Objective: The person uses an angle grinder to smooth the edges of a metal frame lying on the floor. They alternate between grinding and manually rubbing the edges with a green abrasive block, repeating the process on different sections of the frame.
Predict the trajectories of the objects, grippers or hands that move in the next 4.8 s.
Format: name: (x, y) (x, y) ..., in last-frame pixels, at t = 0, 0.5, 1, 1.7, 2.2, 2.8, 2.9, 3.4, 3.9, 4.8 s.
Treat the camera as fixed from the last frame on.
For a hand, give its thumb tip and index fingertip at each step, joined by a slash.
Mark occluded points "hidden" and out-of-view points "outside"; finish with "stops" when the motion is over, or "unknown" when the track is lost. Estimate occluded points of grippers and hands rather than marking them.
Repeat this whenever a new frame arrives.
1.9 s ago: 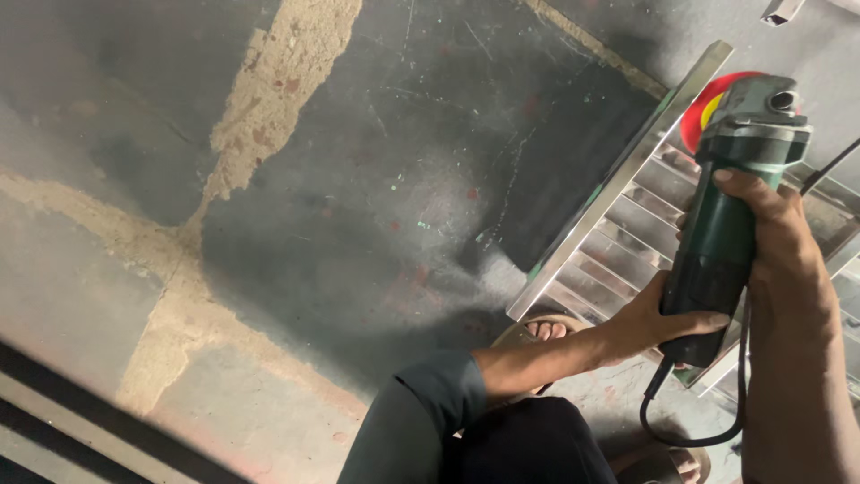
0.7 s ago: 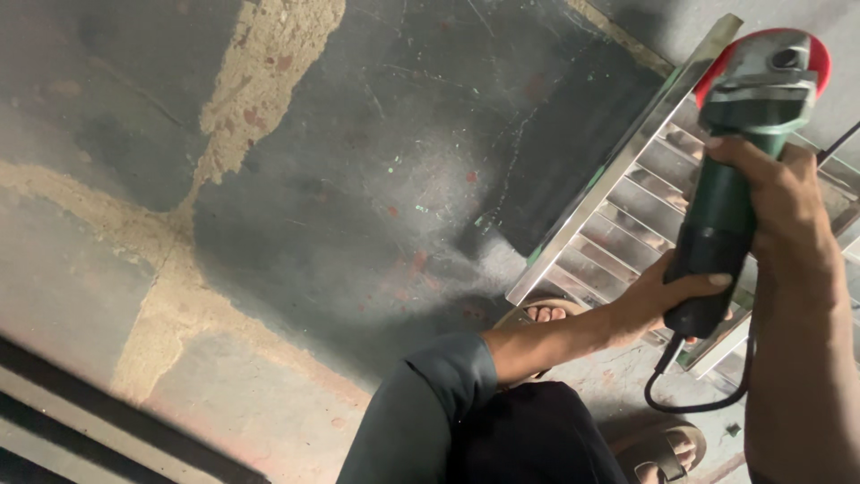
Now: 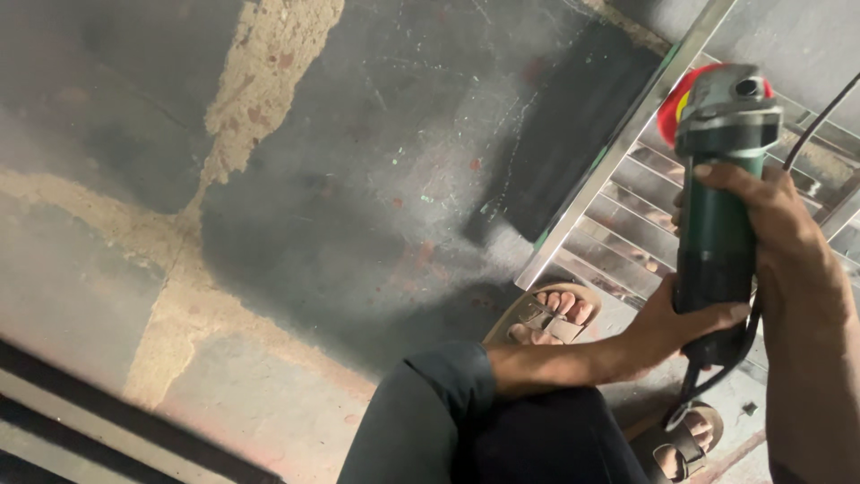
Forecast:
green angle grinder with red disc: (719, 208) (709, 225) (773, 193) (719, 173) (704, 220) outside outside outside outside outside
small green abrasive block: (748, 407) (748, 407) (748, 407) (748, 407) (748, 407) (748, 407) (748, 407) (748, 407) (764, 408) (805, 191)
left hand: (737, 313)/(717, 294) (664, 271)/(722, 308) (674, 264)/(718, 332) (682, 253)/(707, 283) (680, 291)/(707, 316) (789, 299)/(786, 256) (791, 228)/(788, 169) (609, 4)/outside (635, 27)/outside outside
right hand: (705, 174)/(696, 171) (704, 186)/(681, 188) (788, 171)/(753, 164) (721, 138)/(704, 137) (703, 182)/(680, 182) outside outside outside (808, 429)/(823, 436) outside

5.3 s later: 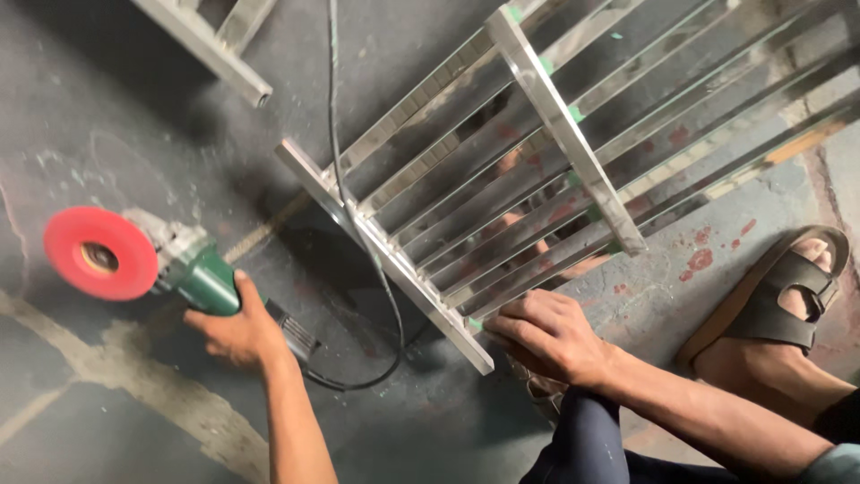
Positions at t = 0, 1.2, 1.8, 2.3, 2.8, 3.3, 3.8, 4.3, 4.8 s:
green angle grinder with red disc: (195, 273) (156, 319) stops
small green abrasive block: (474, 324) (394, 123) (345, 162) (349, 156) (348, 164) (346, 164) (348, 167) (358, 164) (360, 165)
left hand: (242, 274)/(194, 309) (326, 249)/(287, 257) (257, 216)/(231, 211) (261, 217)/(236, 211) (260, 219)/(238, 212) (261, 219)/(238, 214) (264, 218)/(240, 214) (263, 219)/(238, 215) (260, 221)/(233, 216)
right hand: (494, 336)/(488, 316) (381, 140)/(378, 138) (323, 176)/(323, 169) (333, 172)/(326, 172) (320, 180)/(320, 177) (314, 179)/(318, 176) (313, 183)/(317, 178) (326, 180)/(325, 175) (333, 185)/(336, 175)

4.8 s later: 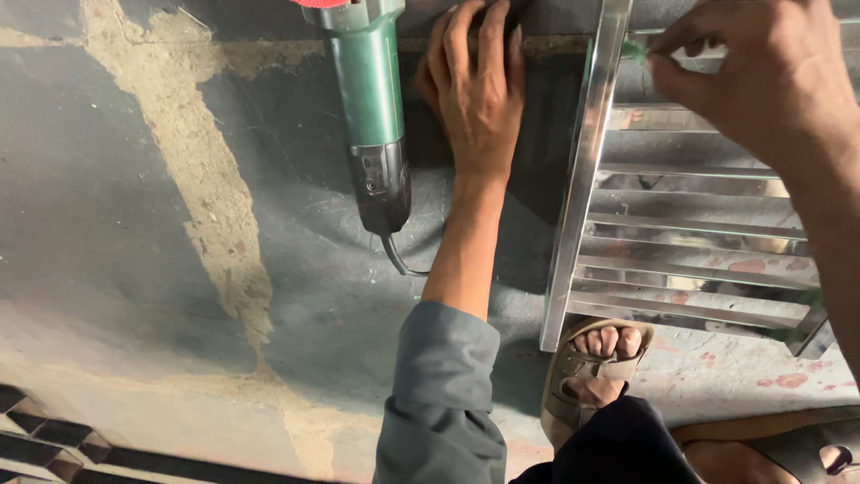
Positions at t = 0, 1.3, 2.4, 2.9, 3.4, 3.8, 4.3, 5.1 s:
slatted steel frame: (699, 188) (699, 188) (699, 188) (699, 188) (699, 188) (699, 188) (699, 188) (774, 236)
small green abrasive block: (637, 50) (652, 92) hidden hidden hidden hidden hidden hidden
left hand: (518, 33)/(501, 0) (518, 38)/(500, 3) (518, 38)/(498, 7) (516, 38)/(494, 10) (512, 45)/(490, 24) (509, 44)/(487, 23) (574, 309)/(529, 294) (596, 387)/(581, 380)
right hand: (659, 67)/(680, 57) (672, 99)/(678, 97) (603, 217)/(615, 153) (629, 206)/(623, 153) (646, 263)/(644, 228) (692, 246)/(720, 223) (698, 413)/(694, 381) (689, 276)/(718, 240)

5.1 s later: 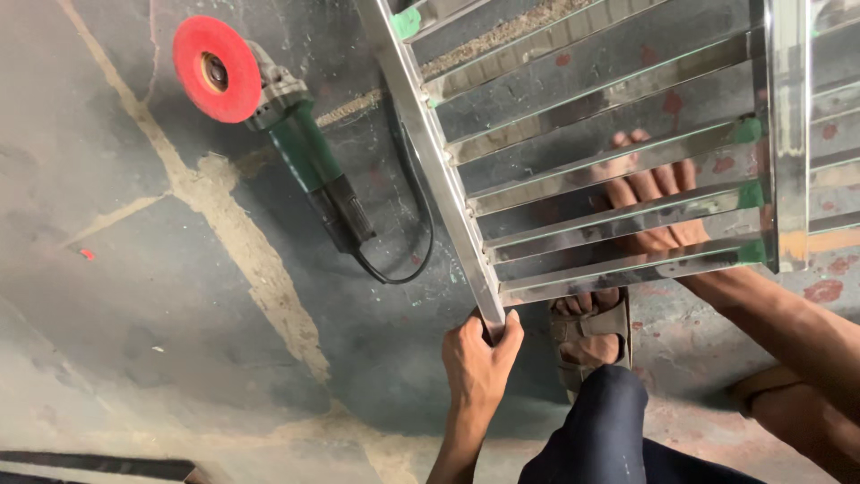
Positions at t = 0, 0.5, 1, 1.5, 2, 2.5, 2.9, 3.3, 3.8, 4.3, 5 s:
slatted steel frame: (645, 134) (632, 128) (663, 99) (608, 105) (616, 107) (610, 113) (609, 115) (592, 112) (462, 171) stops
small green abrasive block: hidden hidden (512, 128) (431, 97) (435, 98) (429, 101) (428, 101) (435, 100) (444, 101) stops
left hand: (515, 312)/(510, 313) (507, 288)/(495, 303) (521, 281)/(507, 294) (517, 278)/(506, 289) (516, 279)/(508, 290) (514, 279)/(505, 291) (514, 280)/(506, 292) (518, 282)/(497, 296) (344, 100)/(335, 102) (352, 101)/(341, 107) (349, 103)/(340, 111)
right hand: (605, 199)/(600, 157) (701, 310)/(679, 288) (521, 143)/(523, 98) (440, 103)/(416, 74) (450, 99)/(438, 88) (444, 100)/(423, 73) (444, 99)/(425, 72) (452, 100)/(428, 68) (456, 100)/(433, 66) (492, 108)/(505, 104) (482, 119)/(441, 117)

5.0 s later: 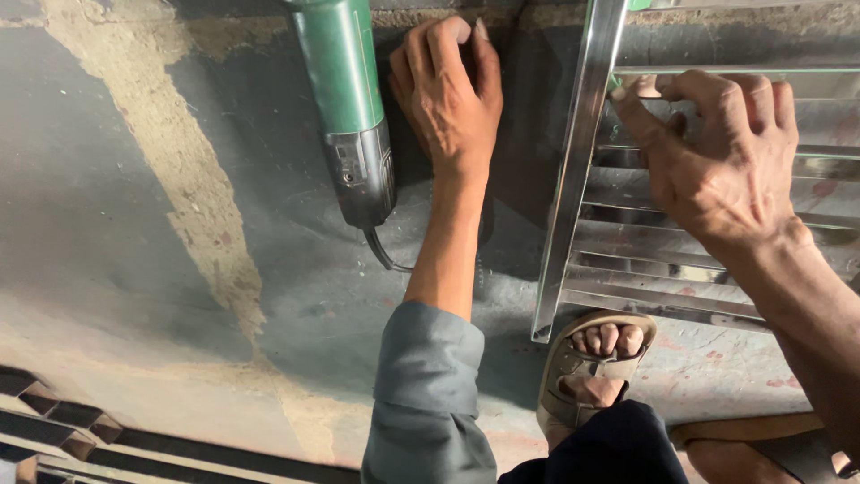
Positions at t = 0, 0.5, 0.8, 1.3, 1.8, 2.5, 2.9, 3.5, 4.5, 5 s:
small green abrasive block: (614, 83) (610, 84) (610, 81) (611, 86) (611, 85) (616, 85) (615, 87) (642, 90) (620, 89) (615, 88)
right hand: (658, 128)/(611, 106) (656, 116)/(614, 107) (664, 117)/(615, 106) (652, 127)/(615, 111) (658, 120)/(609, 113) (666, 124)/(627, 107) (642, 122)/(622, 110) (673, 109)/(672, 100) (662, 116)/(650, 100) (657, 113)/(653, 102)

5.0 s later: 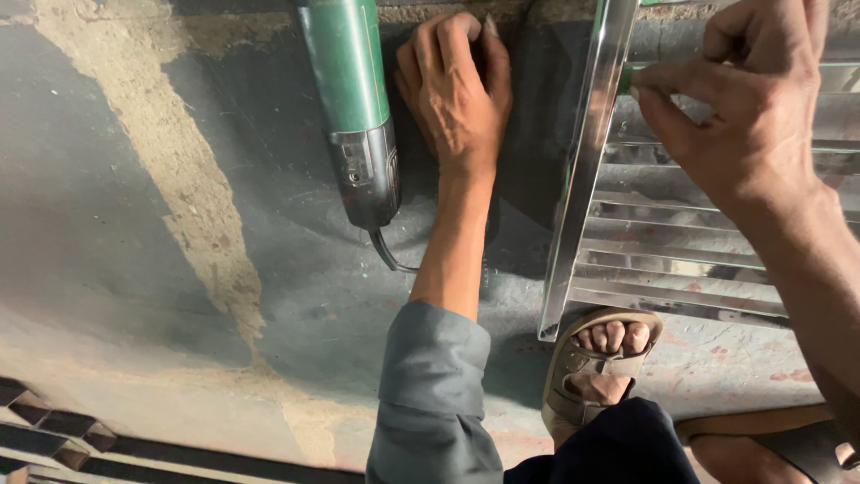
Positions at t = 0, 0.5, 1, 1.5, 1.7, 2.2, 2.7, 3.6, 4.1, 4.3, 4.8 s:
small green abrasive block: (628, 81) (629, 81) (639, 68) (663, 80) (645, 80) (648, 76) (704, 68) outside outside stops
left hand: (487, 20)/(473, 26) (487, 21)/(473, 26) (488, 19)/(471, 18) (487, 20)/(471, 20) (488, 17)/(472, 18) (489, 18)/(472, 17) (488, 19)/(472, 21) outside/(479, 8) outside outside (434, 49)/(395, 35)
right hand: (671, 106)/(667, 94) (669, 108)/(663, 88) (675, 87)/(671, 59) (674, 106)/(684, 80) (672, 106)/(680, 84) (673, 92)/(683, 78) (712, 81)/(731, 83) outside outside unknown

